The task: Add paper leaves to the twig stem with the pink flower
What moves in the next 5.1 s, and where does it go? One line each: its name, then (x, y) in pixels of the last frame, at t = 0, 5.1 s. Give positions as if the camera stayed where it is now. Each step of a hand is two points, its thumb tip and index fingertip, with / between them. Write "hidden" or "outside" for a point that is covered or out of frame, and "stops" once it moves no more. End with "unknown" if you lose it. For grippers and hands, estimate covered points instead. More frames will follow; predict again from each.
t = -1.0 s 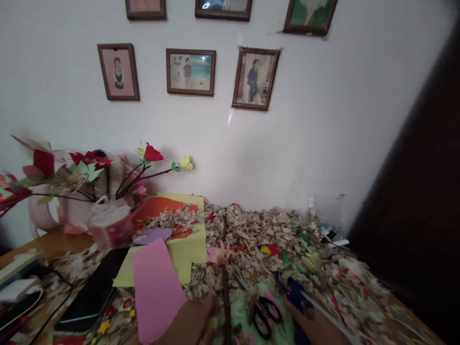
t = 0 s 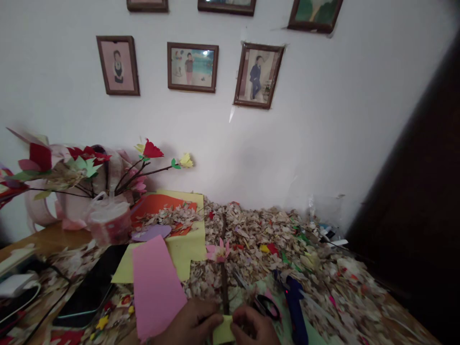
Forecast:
small yellow paper piece: (224, 330) (227, 339)
left hand: (225, 316)/(210, 335) (224, 340)/(221, 343)

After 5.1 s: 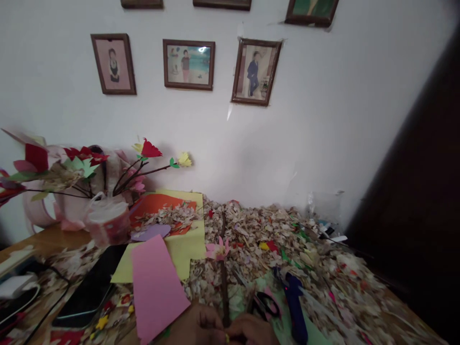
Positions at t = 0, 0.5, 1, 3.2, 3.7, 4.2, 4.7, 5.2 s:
small yellow paper piece: (227, 336) (227, 323) (229, 314) hidden hidden hidden (226, 302) (224, 301)
left hand: (224, 338)/(221, 340) (230, 328)/(228, 332) (226, 316)/(228, 325) (213, 336)/(230, 339) (213, 334)/(228, 339) (213, 334)/(230, 340) (221, 335)/(227, 331) (215, 338)/(223, 320)

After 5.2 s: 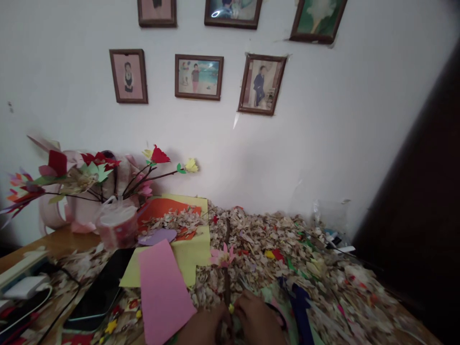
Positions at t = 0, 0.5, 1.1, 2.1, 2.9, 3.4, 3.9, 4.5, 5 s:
left hand: outside/(230, 328) (223, 313)/(233, 307) (221, 312)/(224, 316) (220, 313)/(226, 319) (222, 313)/(226, 319) (221, 311)/(224, 320) (222, 312)/(224, 314) (220, 315)/(221, 316) (216, 322)/(219, 319)
right hand: (242, 307)/(233, 316) (237, 311)/(227, 316) (234, 305)/(229, 313) (240, 312)/(229, 319) (237, 306)/(228, 318) (237, 310)/(228, 317) (234, 306)/(226, 313) (233, 314)/(226, 316) (232, 312)/(226, 314)

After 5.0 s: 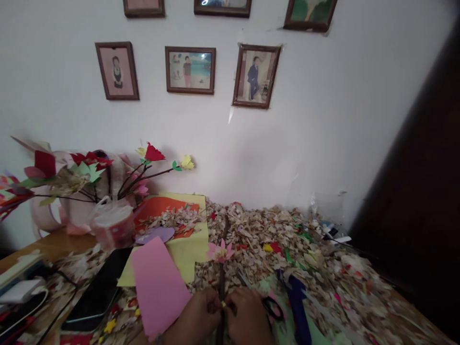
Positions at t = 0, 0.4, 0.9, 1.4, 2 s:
left hand: (215, 316)/(218, 313) (215, 308)/(221, 312) (218, 308)/(231, 305) (217, 304)/(223, 308) (221, 311)/(221, 310)

